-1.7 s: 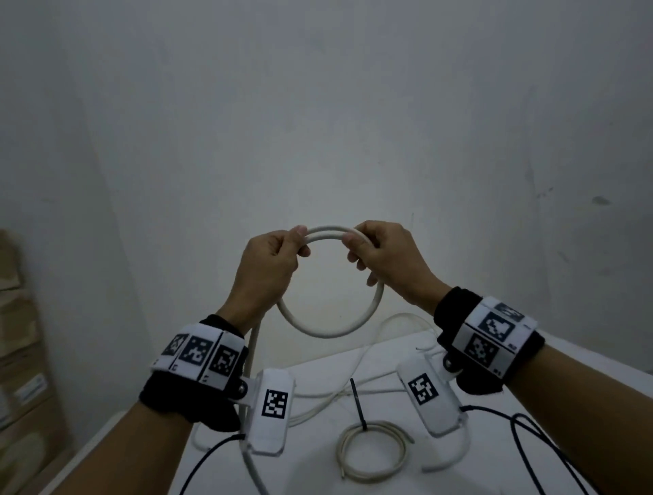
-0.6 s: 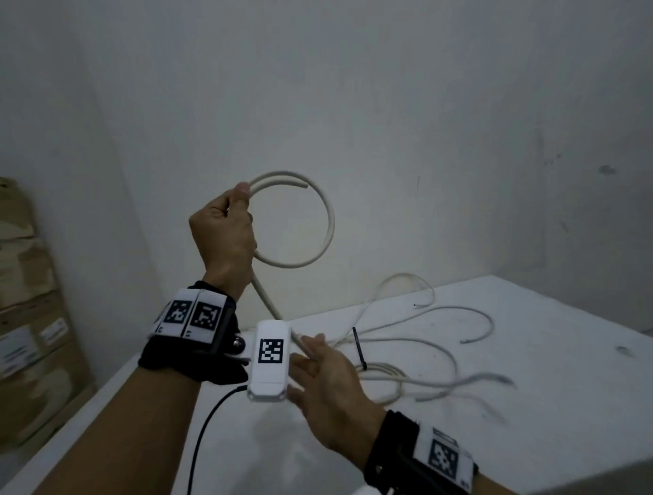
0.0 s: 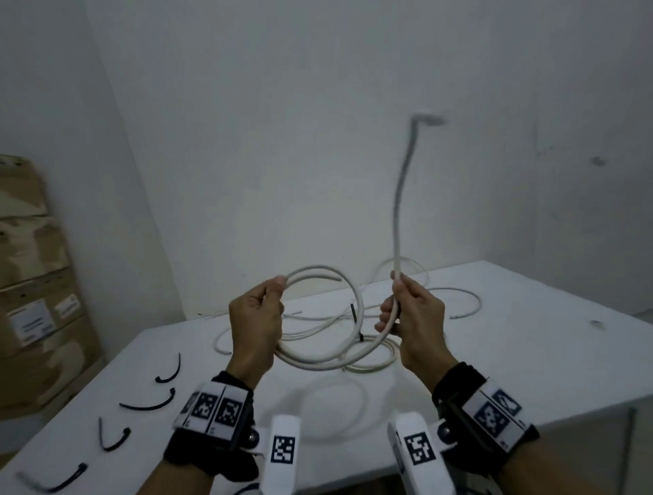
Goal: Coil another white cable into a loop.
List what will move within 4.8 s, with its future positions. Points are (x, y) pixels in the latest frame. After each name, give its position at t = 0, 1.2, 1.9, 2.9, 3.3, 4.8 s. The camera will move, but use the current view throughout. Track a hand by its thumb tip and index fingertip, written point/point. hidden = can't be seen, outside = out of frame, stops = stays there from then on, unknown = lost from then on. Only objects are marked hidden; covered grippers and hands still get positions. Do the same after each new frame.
thick white cable: (326, 318) (368, 363) (369, 370) (375, 337) (378, 340) (344, 328)
left hand: (282, 277)/(290, 288) (350, 322)/(359, 336) (357, 319)/(365, 326) (348, 317)/(345, 339) (350, 301)/(355, 334) (314, 294)/(320, 303)
right hand: (395, 279)/(385, 276) (388, 308)/(384, 320) (378, 324)/(376, 337) (393, 291)/(393, 307) (386, 292)/(391, 310) (403, 308)/(392, 312)

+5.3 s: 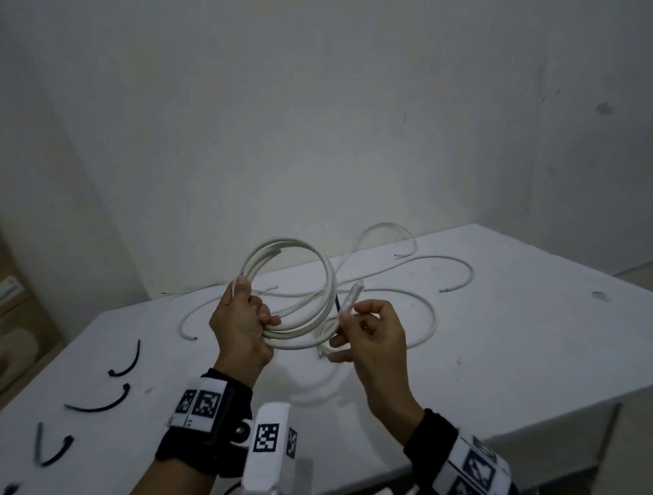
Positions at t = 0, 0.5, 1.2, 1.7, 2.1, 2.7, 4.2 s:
thick white cable: (290, 292) (295, 316) (311, 329) (343, 366) (349, 340) (313, 372) (109, 435)
left hand: (244, 276)/(251, 279) (255, 296)/(265, 296) (275, 305)/(286, 307) (319, 305)/(320, 316) (298, 304)/(314, 327) (271, 315)/(300, 344) (48, 386)/(44, 416)
right hand: (343, 310)/(351, 311) (341, 331)/(326, 316) (352, 312)/(346, 326) (350, 297)/(356, 321) (370, 284)/(373, 311) (325, 314)/(341, 336) (147, 340)/(143, 397)

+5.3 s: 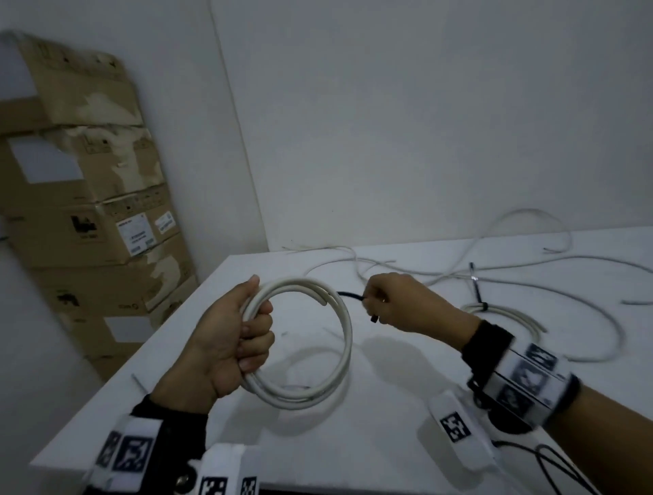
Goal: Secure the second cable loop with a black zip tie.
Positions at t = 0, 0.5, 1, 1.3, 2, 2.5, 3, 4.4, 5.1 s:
thick white cable: (297, 343) (471, 321) (535, 360) (523, 358) (561, 319) (567, 325) (574, 345) (598, 396) (641, 420)
black zip tie: (355, 297) (576, 313) (570, 289) (598, 296) outside outside outside outside outside
left hand: (256, 274)/(264, 309) (433, 256)/(454, 287) (520, 282)/(537, 289) (510, 280)/(528, 281) (555, 275)/(595, 270) (569, 285)/(595, 281) (579, 306)/(590, 304) (601, 294)/(597, 300) (630, 317)/(638, 346)
right hand: (365, 297)/(367, 306) (559, 345)/(557, 354) (532, 333)/(539, 335) (552, 333)/(529, 326) (597, 268)/(580, 285) (595, 279)/(568, 298) (591, 303)/(588, 328) (586, 219)/(610, 229) (602, 191)/(628, 199)

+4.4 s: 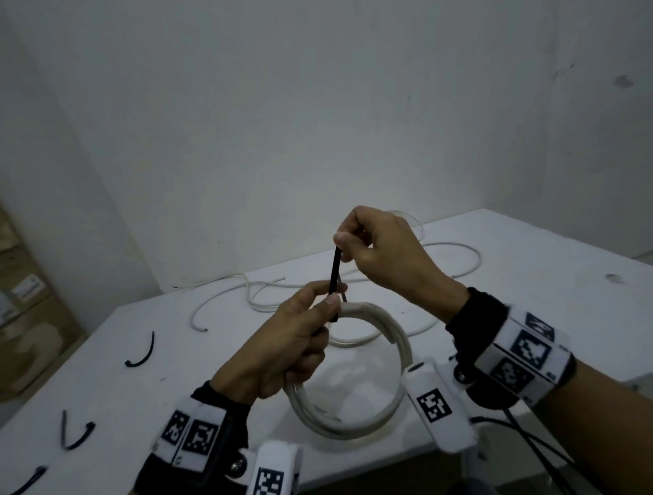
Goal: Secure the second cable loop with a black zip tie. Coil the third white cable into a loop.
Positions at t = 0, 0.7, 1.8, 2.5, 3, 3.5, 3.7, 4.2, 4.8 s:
thick white cable: (348, 371) (377, 381) (393, 319) (418, 310) (441, 309) (443, 301) (444, 302) (445, 309) (436, 312)
black zip tie: (335, 276) (366, 283) (331, 258) (356, 272) (379, 280) (389, 282) (387, 281) (393, 277) (395, 281)
left hand: (339, 292)/(352, 295) (371, 303)/(372, 324) (347, 264)/(352, 280) (370, 275)/(372, 288) (406, 296)/(407, 297) (422, 296)/(417, 280) (429, 308)/(424, 295) (420, 293)/(414, 284) (304, 287)/(302, 278)
right hand: (332, 234)/(339, 241) (356, 208)/(362, 213) (451, 294)/(463, 303) (440, 304)/(436, 298) (467, 294)/(463, 296) (465, 279)/(465, 279) (456, 270)/(459, 276) (467, 266)/(474, 273) (357, 257)/(350, 264)

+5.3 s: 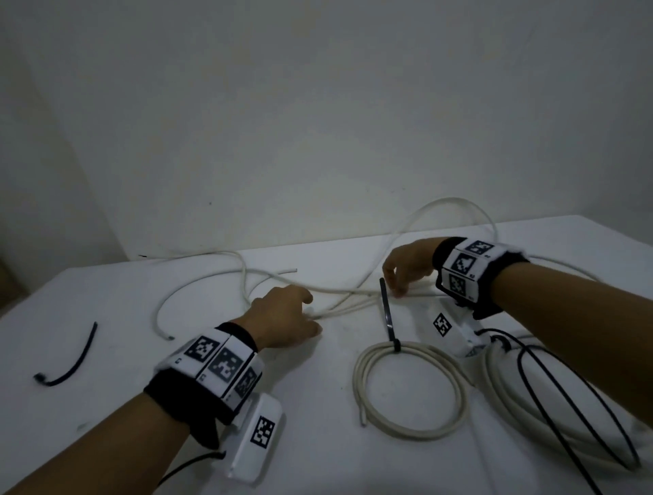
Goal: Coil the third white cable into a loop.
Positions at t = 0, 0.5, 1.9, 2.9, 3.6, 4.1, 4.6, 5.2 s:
thin white cable: (383, 294) (372, 133) (524, 322) (424, 353) (386, 406) outside (424, 397) (422, 387)
left hand: (321, 323)/(308, 293) (329, 208)/(302, 180) (330, 314)/(327, 434) (312, 312)/(356, 332) (308, 324)/(327, 333) (399, 378)/(437, 375) (221, 360)/(256, 370) (427, 281)/(455, 315)
right hand: (397, 293)/(392, 286) (392, 124)/(413, 120) outside (418, 487)/outside (642, 389)/outside (372, 452)/(378, 421) (517, 312)/(477, 296) (466, 255)/(493, 274)

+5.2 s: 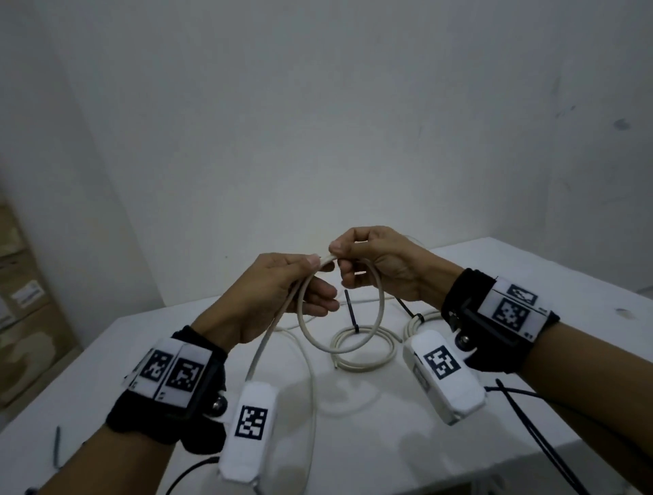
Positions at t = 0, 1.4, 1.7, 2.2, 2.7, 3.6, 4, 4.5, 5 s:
thin white cable: (339, 306) (265, 295) (264, 334) (303, 355) (321, 351) (352, 333) (354, 314) (344, 250) (334, 261)
left hand: (319, 256)/(335, 269) (209, 247)/(230, 250) (213, 285)/(230, 289) (274, 311)/(293, 323) (291, 304)/(311, 314) (326, 288)/(336, 272) (325, 269)/(333, 277) (320, 200)/(320, 199) (314, 209)/(324, 240)
right hand: (329, 249)/(336, 252) (311, 425)/(310, 412) (345, 361)/(347, 327) (331, 307)/(316, 282) (347, 314)/(330, 295) (355, 281)/(351, 297) (343, 276)/(361, 289) (344, 208)/(356, 235) (331, 215)/(338, 235)

